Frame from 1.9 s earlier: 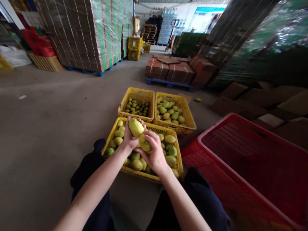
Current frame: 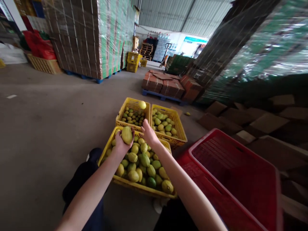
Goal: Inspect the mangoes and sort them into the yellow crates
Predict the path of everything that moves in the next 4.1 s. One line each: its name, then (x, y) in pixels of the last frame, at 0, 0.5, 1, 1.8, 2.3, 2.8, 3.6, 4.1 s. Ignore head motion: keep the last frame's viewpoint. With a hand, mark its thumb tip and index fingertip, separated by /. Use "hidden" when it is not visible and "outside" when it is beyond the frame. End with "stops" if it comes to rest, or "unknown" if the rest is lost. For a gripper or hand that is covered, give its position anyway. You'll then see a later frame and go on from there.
yellow-green oval mango: (127, 135) (130, 144) (164, 150) hidden hidden hidden hidden hidden
large wrinkled yellow-green mango: hidden hidden hidden hidden (141, 153) (169, 155) (168, 157) (167, 149)
small yellow mango: hidden hidden hidden hidden hidden hidden (143, 155) (150, 142)
left hand: (123, 130)/(128, 124) (128, 139)/(131, 139) (159, 131)/(164, 134) (134, 164)/(134, 154) (148, 150)/(143, 150) (143, 167)/(138, 168) (145, 164)/(145, 151) (154, 151)/(149, 134)
right hand: (145, 120)/(141, 118) (138, 183)/(135, 170) (150, 187)/(151, 178) (144, 185)/(143, 174) (149, 159)/(154, 147) (166, 153)/(165, 151) (164, 152)/(165, 151) (162, 151)/(169, 144)

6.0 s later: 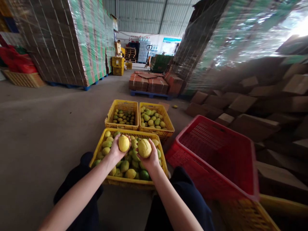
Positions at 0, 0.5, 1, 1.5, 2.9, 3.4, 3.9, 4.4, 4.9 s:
large wrinkled yellow-green mango: (144, 148) (140, 148) (133, 146) (134, 144) (134, 143) (129, 146) (132, 148) (131, 145) (139, 145)
left hand: (122, 135)/(124, 136) (124, 135)/(127, 139) (117, 134)/(122, 135) (119, 135)/(122, 136) (121, 132)/(126, 130) (118, 135)/(120, 135) (121, 127)/(125, 134) (116, 133)/(121, 132) (120, 129)/(125, 134)
right hand: (146, 139)/(142, 140) (143, 139)/(141, 139) (136, 139)/(134, 139) (136, 135)/(133, 139) (136, 135)/(132, 139) (132, 139)/(131, 139) (136, 138)/(131, 141) (132, 138)/(128, 140) (148, 132)/(136, 138)

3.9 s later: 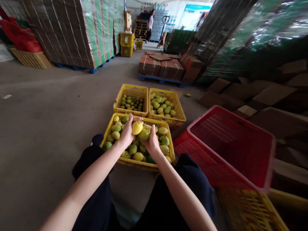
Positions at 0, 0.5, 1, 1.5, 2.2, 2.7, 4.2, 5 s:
large wrinkled yellow-green mango: (144, 133) (143, 131) (153, 131) (151, 128) (151, 130) (186, 131) hidden hidden
small yellow mango: (137, 128) (134, 123) (135, 126) (136, 122) (134, 125) (130, 199) hidden hidden
left hand: (134, 112)/(138, 119) (128, 118)/(133, 117) (133, 114)/(138, 119) (132, 116)/(139, 114) (131, 120)/(135, 116) (155, 175)/(155, 176) (129, 144)/(126, 141) (133, 146)/(131, 143)
right hand: (149, 124)/(143, 127) (144, 124)/(139, 126) (163, 119)/(150, 124) (156, 121)/(150, 117) (156, 124)/(152, 119) (193, 128)/(192, 122) unknown

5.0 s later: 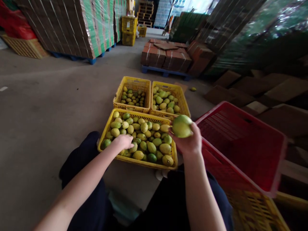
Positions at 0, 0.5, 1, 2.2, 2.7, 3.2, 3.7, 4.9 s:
large green mango: (182, 126) (184, 142) (198, 130) (149, 141) (154, 128) (153, 127) (164, 121) (150, 125)
small pale green mango: hidden hidden (147, 129) (137, 134) (140, 123) (140, 126) (146, 120) (137, 124)
left hand: (133, 145)/(131, 142) (141, 146)/(140, 140) (146, 123)/(144, 131) (126, 117)/(143, 127) (137, 116)/(144, 121) (137, 114)/(145, 127) (150, 129)/(146, 114) (136, 115)/(136, 122)
right hand: (183, 119)/(174, 118) (187, 132)/(183, 132) (213, 128)/(196, 122) (158, 134)/(145, 132) (156, 118)/(152, 122) (156, 116)/(149, 123) (157, 127)/(171, 118) (148, 122)/(147, 120)

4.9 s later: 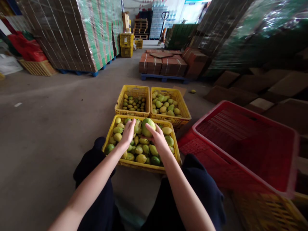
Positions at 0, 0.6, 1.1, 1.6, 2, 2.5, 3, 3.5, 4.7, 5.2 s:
large green mango: (148, 127) (148, 126) (152, 126) (153, 127) (154, 130) (150, 128) (150, 129) (152, 130) (177, 148) (171, 117)
small pale green mango: (136, 127) (138, 126) (137, 126) (139, 128) (129, 125) (136, 123) (134, 123) (135, 126) hidden hidden
left hand: (135, 118)/(135, 125) (142, 120)/(141, 125) (146, 128)/(144, 124) (148, 132)/(148, 124) (127, 115)/(133, 123) (133, 117)/(135, 117) (130, 116)/(137, 117) (132, 117)/(139, 118) (134, 128)/(140, 131) (139, 135)/(142, 139)
right hand: (146, 123)/(146, 123) (141, 128)/(144, 124) (143, 130)/(154, 115) (145, 134)/(156, 118) (155, 119)/(150, 125) (150, 123)/(149, 121) (153, 121)/(149, 121) (157, 120)/(152, 122) (177, 139)/(174, 139) (171, 117)/(170, 119)

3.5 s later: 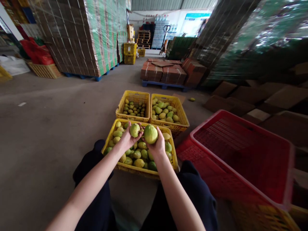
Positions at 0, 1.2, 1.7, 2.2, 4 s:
large green mango: (151, 134) (173, 153) (168, 123) hidden hidden
left hand: (132, 121)/(139, 123) (134, 132)/(139, 135) (138, 139)/(140, 142) unknown
right hand: (155, 125)/(151, 127) (174, 144)/(171, 144) (169, 123)/(168, 125) (161, 140)/(159, 138) (154, 124)/(153, 127)

